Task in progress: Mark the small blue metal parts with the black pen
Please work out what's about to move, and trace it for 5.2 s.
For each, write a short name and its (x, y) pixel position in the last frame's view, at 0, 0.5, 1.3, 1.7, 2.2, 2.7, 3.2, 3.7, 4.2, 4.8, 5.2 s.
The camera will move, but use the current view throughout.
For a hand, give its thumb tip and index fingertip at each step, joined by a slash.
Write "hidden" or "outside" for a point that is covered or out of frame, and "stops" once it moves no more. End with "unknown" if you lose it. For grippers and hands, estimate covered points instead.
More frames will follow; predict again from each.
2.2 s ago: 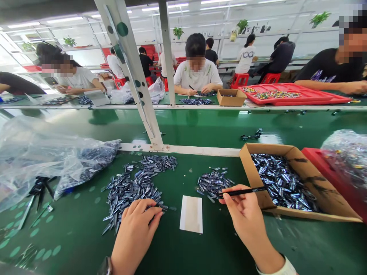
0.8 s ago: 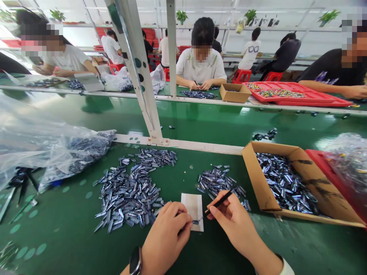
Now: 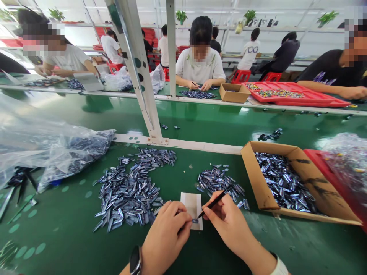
black pen-like tweezers: (214, 202) (215, 204) (235, 192) (223, 199) (215, 205) (216, 202) (214, 201) (213, 201) (215, 200) (244, 191) (236, 192)
small blue metal part: hidden hidden hidden hidden (188, 216) (193, 218) (194, 218) (195, 218) (194, 218) (220, 194) hidden
left hand: (187, 220)/(192, 228) (185, 224)/(196, 228) (170, 203)/(174, 209) (168, 205)/(174, 209) (183, 216)/(191, 218) (185, 218)/(191, 224) (185, 218)/(192, 224) (183, 220)/(193, 223) (182, 222)/(193, 224) (165, 209)/(176, 202) (166, 206)/(169, 201)
right hand: (204, 206)/(208, 205) (205, 207)/(208, 205) (224, 193)/(227, 191) (212, 206)/(214, 203) (208, 211)/(209, 206) (207, 204)/(213, 202) (203, 203)/(208, 202) (203, 205)/(208, 202) (205, 205)/(209, 203) (227, 191)/(232, 190) (224, 193)/(227, 190)

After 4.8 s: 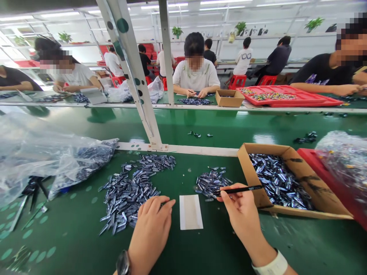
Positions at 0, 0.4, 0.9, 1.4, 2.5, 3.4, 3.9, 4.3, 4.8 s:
black pen-like tweezers: (238, 190) (231, 191) (229, 192) (228, 192) (214, 204) stops
small blue metal part: hidden hidden (166, 206) (168, 202) (193, 221) (194, 220) (195, 221) stops
left hand: (166, 211)/(176, 204) (166, 208)/(170, 203) (161, 207)/(164, 210) (162, 203)/(165, 208) (187, 220)/(193, 225) (185, 219)/(191, 225) (186, 221)/(192, 226) stops
right hand: (222, 191)/(228, 190) (219, 192)/(224, 191) (218, 194)/(222, 191) (218, 195)/(221, 192) (207, 211)/(208, 209) (205, 210)/(207, 208) (204, 211)/(206, 209) (205, 203)/(209, 203) (203, 206)/(207, 205)

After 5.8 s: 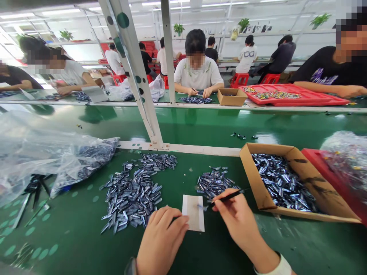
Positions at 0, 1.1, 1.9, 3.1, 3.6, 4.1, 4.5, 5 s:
black pen-like tweezers: (227, 198) (215, 207) (213, 204) (211, 206) (231, 194) (231, 194) (222, 194) (224, 197)
small blue metal part: hidden (193, 221) (196, 225) (196, 224) (208, 202) hidden hidden hidden
left hand: (181, 223)/(187, 223) (186, 223)/(193, 224) (187, 224)/(195, 229) (187, 225)/(196, 229) (174, 210)/(179, 208) (160, 185)/(163, 189) (188, 212)/(192, 216) (184, 223)/(189, 216)
right hand: (218, 198)/(222, 197) (208, 213)/(209, 210) (205, 205)/(209, 204) (204, 212)/(206, 209) (220, 194)/(224, 193) (221, 196)/(222, 194) (212, 198)/(214, 196) (217, 197)/(217, 194)

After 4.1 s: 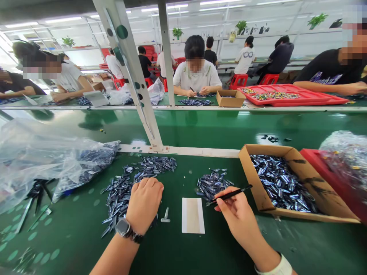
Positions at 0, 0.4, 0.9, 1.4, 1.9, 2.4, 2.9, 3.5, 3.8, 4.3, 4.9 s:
black pen-like tweezers: (229, 196) (221, 196) (223, 199) (219, 196) stops
small white backing sheet: (193, 215) (193, 215) (192, 222) stops
left hand: (159, 188)/(163, 192) (188, 214)/(191, 219) (184, 225)/(189, 218) (183, 219)/(188, 224) stops
right hand: (219, 198)/(221, 196) (211, 200)/(213, 198) (215, 199)/(216, 196) (211, 194)/(217, 194) stops

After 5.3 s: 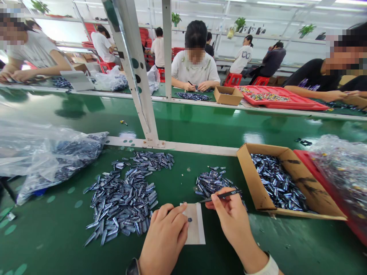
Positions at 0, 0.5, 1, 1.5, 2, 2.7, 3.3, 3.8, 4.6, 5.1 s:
black pen-like tweezers: (221, 196) (223, 196) (219, 200) (214, 205) (213, 205) (214, 204) (248, 194) hidden hidden (238, 202)
left hand: (182, 222)/(187, 227) (181, 222)/(187, 227) (181, 222)/(186, 227) (181, 223)/(187, 227) (181, 223)/(188, 227) (182, 222)/(189, 225) (160, 208)/(166, 203) (157, 204)/(158, 206) (185, 215)/(194, 218) (185, 217)/(195, 220)
right hand: (213, 194)/(217, 195) (215, 193)/(220, 194) (217, 194)/(222, 195) (208, 201)/(212, 203) (208, 202)/(213, 203) (212, 201)/(214, 199) (237, 190)/(245, 192) (242, 217)/(235, 217) (236, 234)/(223, 226) (234, 199)/(223, 206)

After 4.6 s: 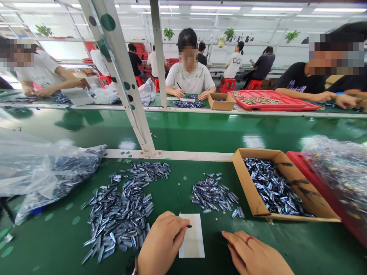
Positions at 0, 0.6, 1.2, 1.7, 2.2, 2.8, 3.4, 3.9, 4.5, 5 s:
black pen-like tweezers: hidden (232, 210) (218, 211) (212, 202) (213, 201) (214, 199) (212, 200) (215, 198) (207, 206) (206, 208)
right hand: (233, 243)/(221, 236) (228, 207)/(218, 214) (208, 218)/(204, 214) (202, 207)/(207, 201) (202, 204)/(207, 205) (201, 203)/(208, 204) (200, 204)/(207, 202) (203, 200)/(210, 201) (196, 211)/(203, 210) (197, 214)/(202, 211)

